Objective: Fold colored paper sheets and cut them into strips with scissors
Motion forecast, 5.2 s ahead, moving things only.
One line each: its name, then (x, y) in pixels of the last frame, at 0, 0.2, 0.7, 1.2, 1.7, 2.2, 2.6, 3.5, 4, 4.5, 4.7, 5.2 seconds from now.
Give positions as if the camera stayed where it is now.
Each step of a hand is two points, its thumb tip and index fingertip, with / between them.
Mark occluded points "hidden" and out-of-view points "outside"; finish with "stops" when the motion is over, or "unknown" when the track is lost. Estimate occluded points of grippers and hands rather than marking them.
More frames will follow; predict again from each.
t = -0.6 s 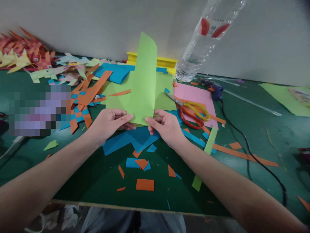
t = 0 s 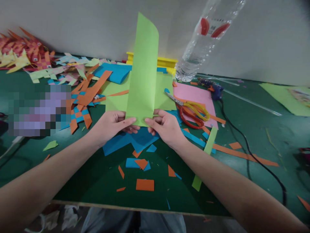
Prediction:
light green paper sheet: (143, 76) (143, 75) (142, 83) (159, 89) (154, 104) (157, 114) (156, 123) (164, 108) (169, 117) (169, 118) (169, 118) (152, 101)
left hand: (139, 120)/(137, 124) (139, 121)/(135, 127) (140, 122)/(134, 128) (146, 136)/(134, 140) (145, 140)/(140, 147) (143, 151)/(140, 159) (141, 159)/(140, 170) (138, 117)/(133, 122) (143, 126)/(136, 132) (142, 125)/(136, 130) (142, 125)/(136, 130) (136, 116)/(131, 120)
right hand: (142, 121)/(148, 116) (142, 121)/(148, 113) (143, 120)/(147, 116) (144, 120)/(145, 121) (154, 109)/(157, 121) (157, 106)/(153, 107) (159, 105)/(155, 108) unknown

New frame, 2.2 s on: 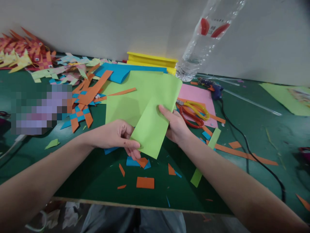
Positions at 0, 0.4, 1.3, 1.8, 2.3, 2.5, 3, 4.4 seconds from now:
light green paper sheet: (157, 113) (156, 121) (164, 107) (169, 116) (169, 116) (169, 117) (152, 100) (141, 95)
left hand: (143, 149)/(141, 157) (142, 156)/(140, 167) (138, 116)/(134, 121) (143, 125)/(137, 131) (142, 124)/(137, 128) (142, 124)/(136, 129) (136, 115)/(131, 119) (114, 94)/(104, 81)

